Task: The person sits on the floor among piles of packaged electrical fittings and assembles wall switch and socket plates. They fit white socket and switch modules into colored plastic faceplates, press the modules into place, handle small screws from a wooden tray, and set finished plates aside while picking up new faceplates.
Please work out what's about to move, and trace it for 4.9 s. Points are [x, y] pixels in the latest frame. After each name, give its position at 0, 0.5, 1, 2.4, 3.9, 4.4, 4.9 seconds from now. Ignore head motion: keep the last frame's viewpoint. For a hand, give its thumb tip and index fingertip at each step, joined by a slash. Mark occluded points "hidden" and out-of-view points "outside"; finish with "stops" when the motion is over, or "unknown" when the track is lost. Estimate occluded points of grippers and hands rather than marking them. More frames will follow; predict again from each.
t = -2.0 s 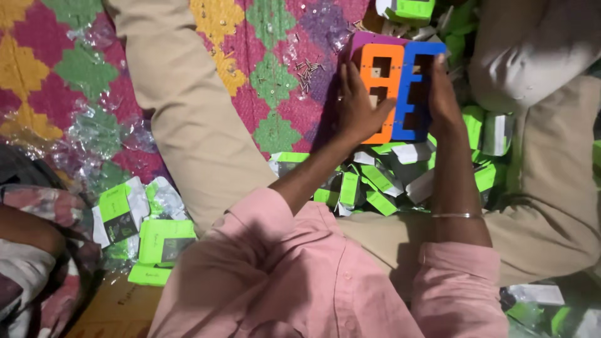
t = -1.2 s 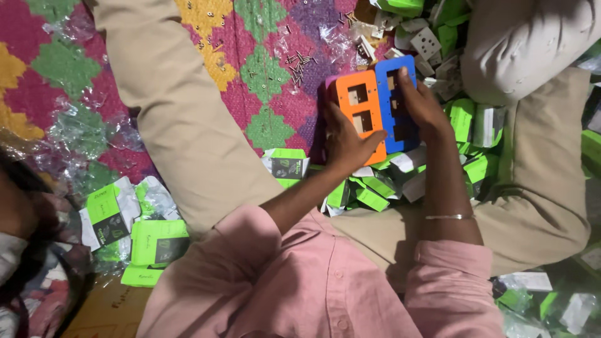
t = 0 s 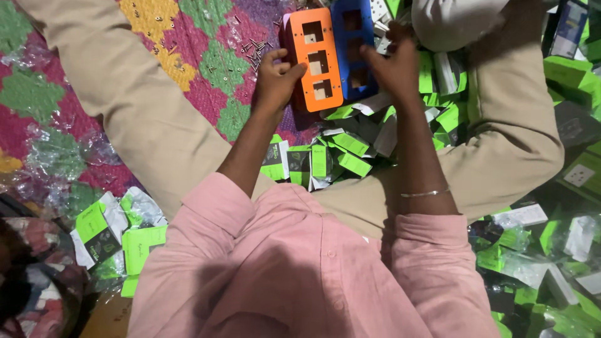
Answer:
orange faceplate: [316, 60] [356, 57] [341, 95] [250, 124] [251, 180] [269, 150] [255, 161]
open wooden box: [316, 64] [358, 60] [334, 91] [250, 130] [244, 142] stops
box with blue faceplate: [356, 49] [355, 68] stops
left hand: [304, 64]/[285, 49] [325, 87]/[333, 44] [298, 87]/[296, 45] [221, 118]/[212, 103] [225, 149]/[228, 160] [235, 134]/[233, 143] [220, 122]/[224, 140]
right hand: [365, 50]/[388, 27] [375, 88]/[380, 19] [382, 75]/[368, 57] [281, 124]/[286, 108] [309, 130]/[312, 127] [305, 141]/[307, 147] [371, 40]/[363, 13]

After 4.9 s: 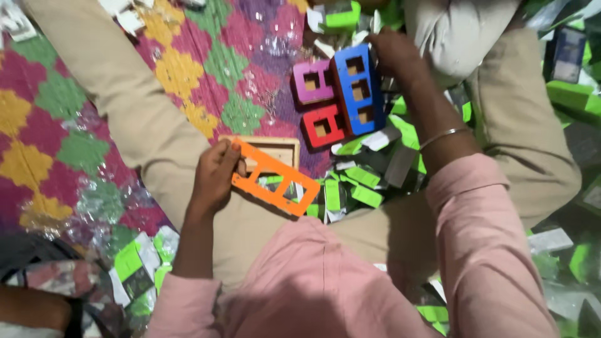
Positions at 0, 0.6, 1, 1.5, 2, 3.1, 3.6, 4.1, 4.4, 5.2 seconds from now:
orange faceplate: [270, 178] [276, 175] [277, 173] [296, 119] [347, 120] [341, 114] [346, 129] [174, 105] [147, 114] [174, 115]
white socket module: hidden hidden hidden [377, 52] [335, 163] [311, 156] [313, 163] [164, 139] [139, 149] [162, 150]
left hand: [238, 145]/[241, 161] [238, 141]/[247, 157] [238, 140]/[247, 153] [255, 121]/[258, 117] [300, 169]/[302, 147] [309, 169]/[295, 147] [311, 176]/[294, 134] [167, 147]/[128, 128] [137, 151]/[103, 136] [161, 156]/[131, 136]
right hand: [374, 62]/[365, 40] [368, 37]/[366, 27] [368, 41]/[372, 32] [393, 65]/[394, 52] [339, 174]/[352, 183] [312, 186]/[321, 178] [314, 184]/[325, 178] [320, 138]/[326, 132] [279, 102]/[282, 101] [263, 84]/[271, 79]

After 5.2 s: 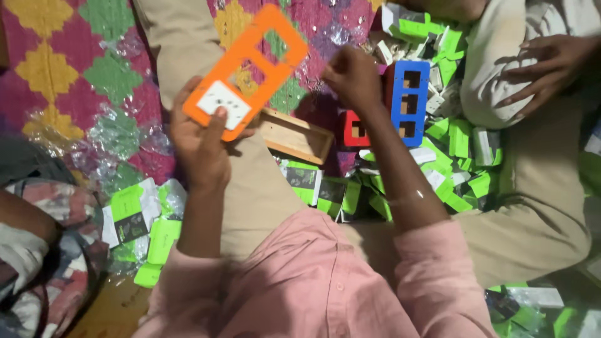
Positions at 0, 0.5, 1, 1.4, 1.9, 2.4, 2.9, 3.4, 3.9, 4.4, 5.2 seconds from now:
orange faceplate: [247, 73] [358, 135] [353, 131] [355, 131] [363, 138] [356, 154] [252, 73] [272, 78] [351, 114] [357, 118] [365, 121]
white socket module: [224, 104] [329, 158] [326, 145] [330, 141] [335, 151] [338, 158] [231, 103] [246, 106] [317, 139] [324, 143] [329, 146]
left hand: [223, 110]/[197, 80] [327, 168]/[320, 131] [327, 147]/[321, 115] [330, 152]/[328, 121] [334, 159]/[339, 130] [333, 164]/[335, 136] [228, 106]/[205, 76] [249, 112]/[229, 80] [317, 146]/[304, 107] [323, 151]/[314, 113] [328, 154]/[319, 118]
right hand: [325, 70]/[334, 68] [352, 176]/[357, 165] [362, 151]/[361, 138] [338, 148]/[341, 136] [339, 155]/[348, 145] [358, 149]/[369, 128] [335, 82]/[337, 84] [342, 88]/[350, 86] [339, 165]/[345, 158] [334, 167]/[341, 159] [337, 169]/[341, 162]

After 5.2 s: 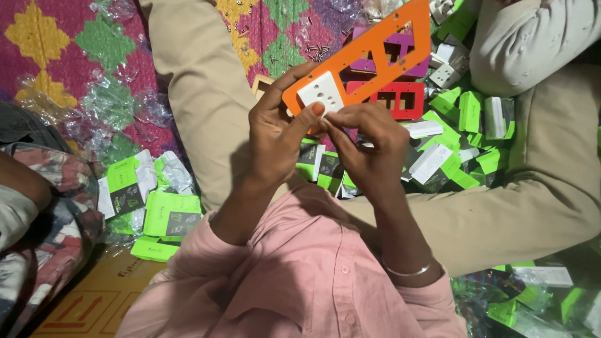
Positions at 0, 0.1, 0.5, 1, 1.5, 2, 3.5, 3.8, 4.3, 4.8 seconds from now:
orange faceplate: [359, 66] [354, 63] [352, 61] [362, 63] [361, 72] [369, 74] [375, 75] [365, 69] [328, 52] [164, 3]
white socket module: [320, 96] [317, 94] [317, 93] [323, 94] [323, 96] [330, 97] [337, 109] [335, 102] [306, 84] [169, 27]
left hand: [318, 104]/[309, 65] [316, 104]/[307, 64] [318, 106]/[309, 64] [320, 107]/[312, 69] [322, 121]/[297, 60] [314, 134]/[335, 107] [326, 120]/[324, 91] [323, 124]/[322, 95] [297, 103]/[286, 73] [182, 54]/[143, 30]
right hand: [328, 124]/[333, 113] [327, 124]/[331, 114] [332, 118]/[334, 110] [337, 119]/[374, 92] [352, 113]/[353, 103] [358, 111]/[356, 97] [345, 110]/[363, 94] [309, 121]/[316, 115] [350, 157]/[356, 155] [325, 117]/[323, 110]

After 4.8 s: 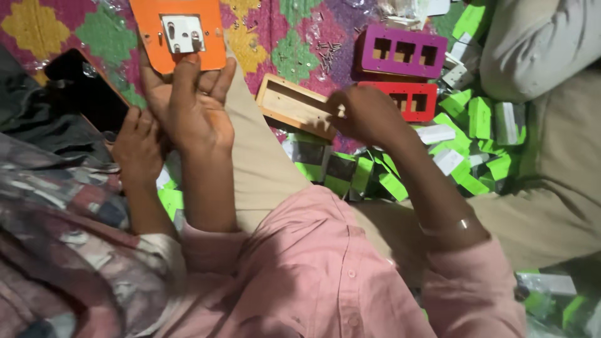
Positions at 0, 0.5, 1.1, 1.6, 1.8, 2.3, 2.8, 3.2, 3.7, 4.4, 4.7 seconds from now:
orange faceplate: [177, 9] outside outside outside outside [360, 59] outside outside outside [404, 146] [391, 139]
white socket module: [182, 34] [178, 33] [175, 27] [199, 32] [229, 41] [321, 95] [151, 42] [100, 38] [128, 41] [360, 150] [343, 138]
left hand: [196, 63]/[154, 36] [187, 55]/[152, 29] [175, 50]/[148, 18] [198, 50]/[177, 23] [223, 60]/[206, 29] [309, 109]/[303, 74] [161, 66]/[120, 42] [109, 56]/[64, 34] [118, 63]/[100, 37] [324, 144]/[340, 148] [301, 130]/[318, 88]
right hand: [337, 123]/[335, 115] [251, 13]/[249, 8] [250, 6]/[252, 5] [240, 7]/outside [297, 37]/[299, 31] [384, 110]/[385, 98] [307, 60]/[306, 51] [271, 9]/[272, 5] outside [491, 143]/[461, 140] [476, 141]/[456, 139]

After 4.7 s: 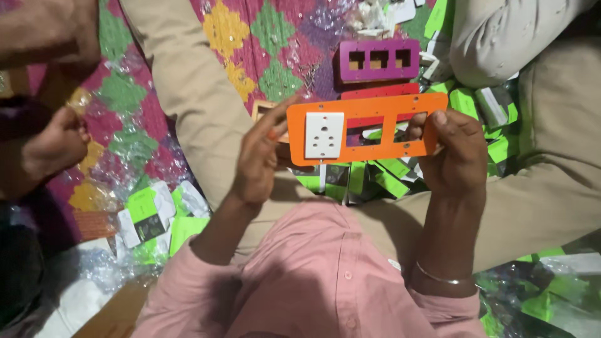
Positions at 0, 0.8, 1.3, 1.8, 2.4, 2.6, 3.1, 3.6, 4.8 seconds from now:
orange faceplate: [366, 129] [358, 133] [348, 134] [342, 132] [337, 131] [341, 131] [362, 129] [361, 130] [291, 107]
white socket module: [323, 135] [315, 140] [314, 141] [313, 143] [315, 142] [307, 137] [321, 134] [321, 137] [264, 131]
left hand: [275, 129]/[289, 94] [319, 144]/[313, 109] [318, 146]/[312, 111] [315, 154]/[309, 115] [318, 148]/[309, 110] [312, 138]/[309, 103] [319, 184]/[318, 146] [301, 153]/[324, 151] [256, 150]/[259, 131]
right hand: [442, 116]/[425, 118] [431, 122]/[414, 124] [375, 132]/[371, 117] [324, 148]/[323, 135] [324, 133]/[333, 101] [366, 100]/[375, 71] [422, 102]/[409, 110] [415, 95]/[403, 107] [333, 49]/[320, 82]

